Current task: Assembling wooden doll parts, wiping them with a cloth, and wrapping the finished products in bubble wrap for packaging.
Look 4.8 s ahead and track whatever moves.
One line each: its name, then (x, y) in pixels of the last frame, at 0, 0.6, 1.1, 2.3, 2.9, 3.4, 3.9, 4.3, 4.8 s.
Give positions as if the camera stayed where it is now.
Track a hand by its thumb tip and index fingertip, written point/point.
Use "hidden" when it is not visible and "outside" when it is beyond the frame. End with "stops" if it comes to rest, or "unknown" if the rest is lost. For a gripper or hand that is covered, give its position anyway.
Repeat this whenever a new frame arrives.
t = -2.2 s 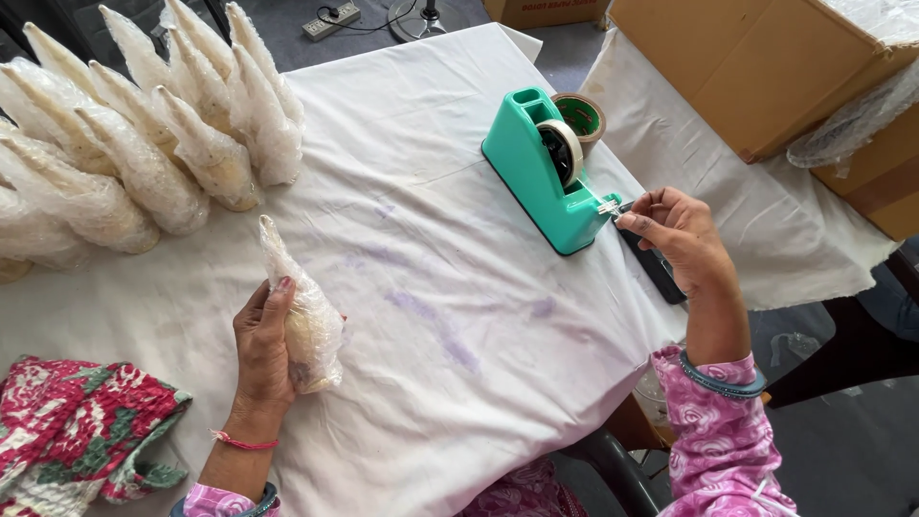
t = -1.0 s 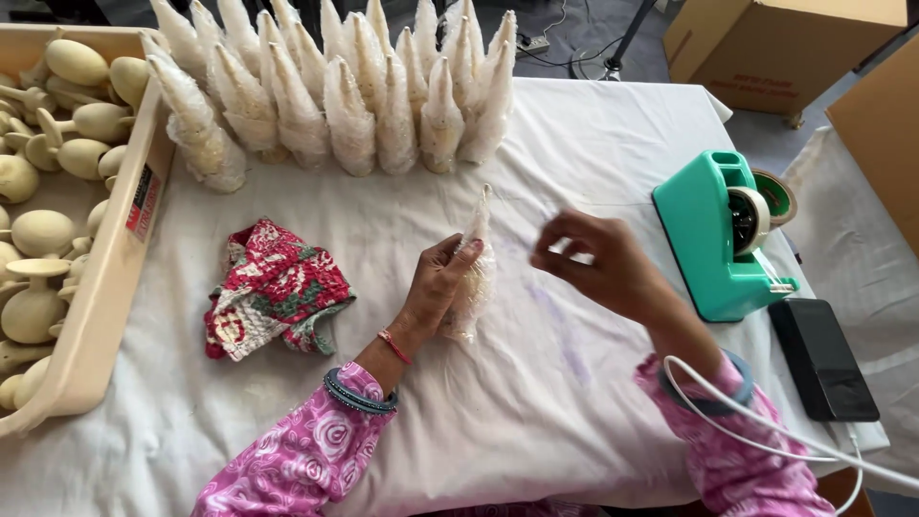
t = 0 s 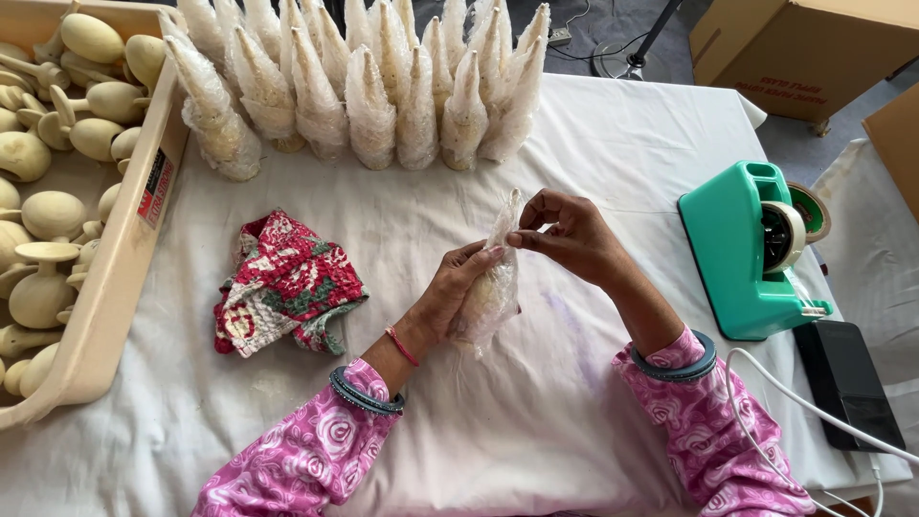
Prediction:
bubble-wrapped wooden doll: (490, 284) (490, 288) (453, 228) (471, 205) (484, 210) (481, 220) (480, 221) (482, 205) (480, 204)
left hand: (497, 248)/(513, 251) (498, 246)/(519, 261) (445, 201)/(453, 211) (473, 221)/(471, 191) (477, 225)/(487, 199) (471, 230)/(487, 210) (447, 207)/(489, 205) (471, 221)/(492, 205) (472, 219)/(487, 210)
right hand: (513, 237)/(520, 230) (518, 236)/(520, 240) (458, 296)/(478, 227) (480, 275)/(501, 236) (500, 250)/(507, 242) (511, 234)/(512, 232) (497, 252)/(491, 212) (506, 247)/(516, 200) (501, 235)/(508, 236)

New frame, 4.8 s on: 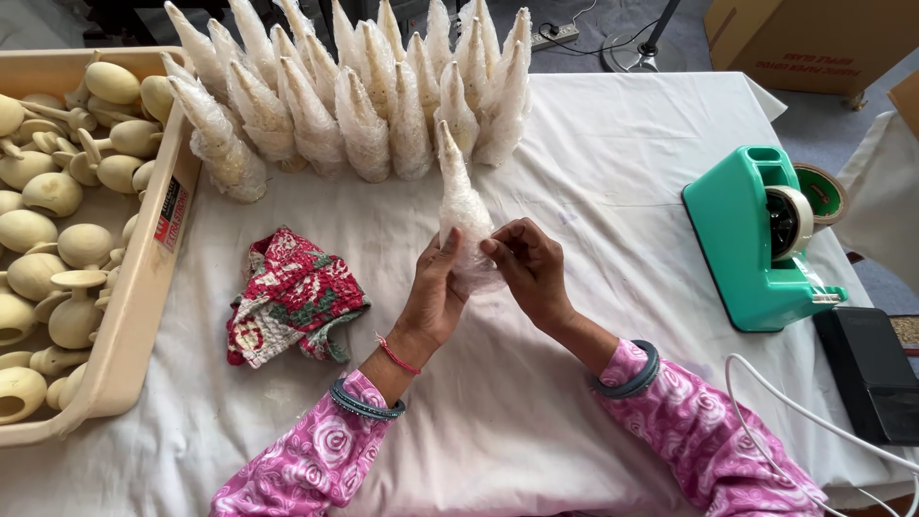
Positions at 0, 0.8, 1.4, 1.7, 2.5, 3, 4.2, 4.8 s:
bubble-wrapped wooden doll: (464, 215) (497, 231) (451, 212) (459, 214) (486, 225) (493, 223) (481, 230) (484, 229)
left hand: (453, 231)/(473, 220) (468, 239)/(503, 250) (457, 236)/(461, 224) (464, 237)/(466, 226) (461, 234)/(477, 231) (478, 251)/(486, 218) (476, 261)/(476, 236) (480, 260)/(480, 234)
right hand: (486, 244)/(495, 245) (487, 249)/(489, 223) (478, 275)/(500, 245) (488, 266)/(492, 263) (496, 263)/(486, 212) (506, 256)/(495, 209) (907, 276)/(909, 273) (822, 271)/(807, 275)

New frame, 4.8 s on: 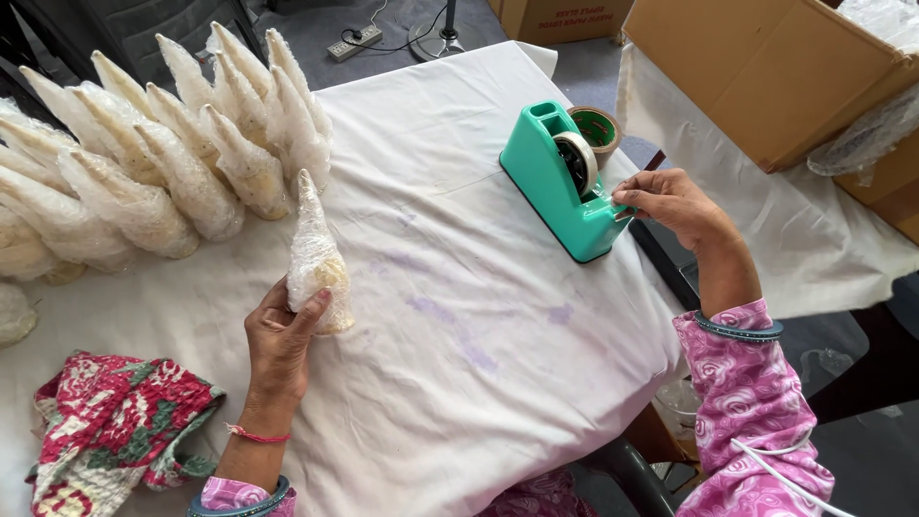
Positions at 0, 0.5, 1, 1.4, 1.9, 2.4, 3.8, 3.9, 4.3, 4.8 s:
bubble-wrapped wooden doll: (316, 261) (321, 260) (320, 261) (323, 259) (321, 256) (318, 260) (343, 257) (345, 259) (384, 220) (362, 248)
left hand: (322, 296)/(315, 268) (328, 296)/(319, 268) (325, 297)/(318, 267) (328, 293)/(325, 266) (327, 288)/(320, 254) (328, 290)/(322, 257) (369, 304)/(301, 242) (376, 309)/(300, 241) (315, 276)/(308, 252) (355, 295)/(326, 251)
right hand: (621, 193)/(614, 199) (633, 183)/(638, 194) (642, 222)/(642, 221) (647, 231)/(648, 226) (481, 280)/(478, 272) (343, 290)/(359, 282) (351, 284)/(335, 227) (350, 286)/(333, 230) (362, 243)/(375, 208) (379, 275)/(360, 235)

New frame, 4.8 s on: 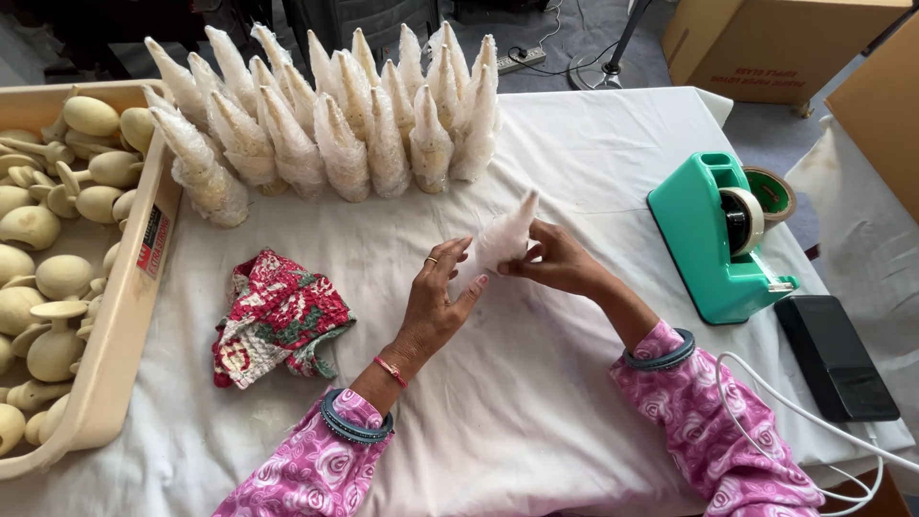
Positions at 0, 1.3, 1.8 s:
bubble-wrapped wooden doll: (498, 243) (430, 234) (433, 242)
left hand: (485, 281)/(472, 236) (402, 227)/(421, 219) (407, 232)/(428, 228)
right hand: (506, 271)/(499, 231) (481, 276)/(476, 254) (478, 279)/(477, 274)

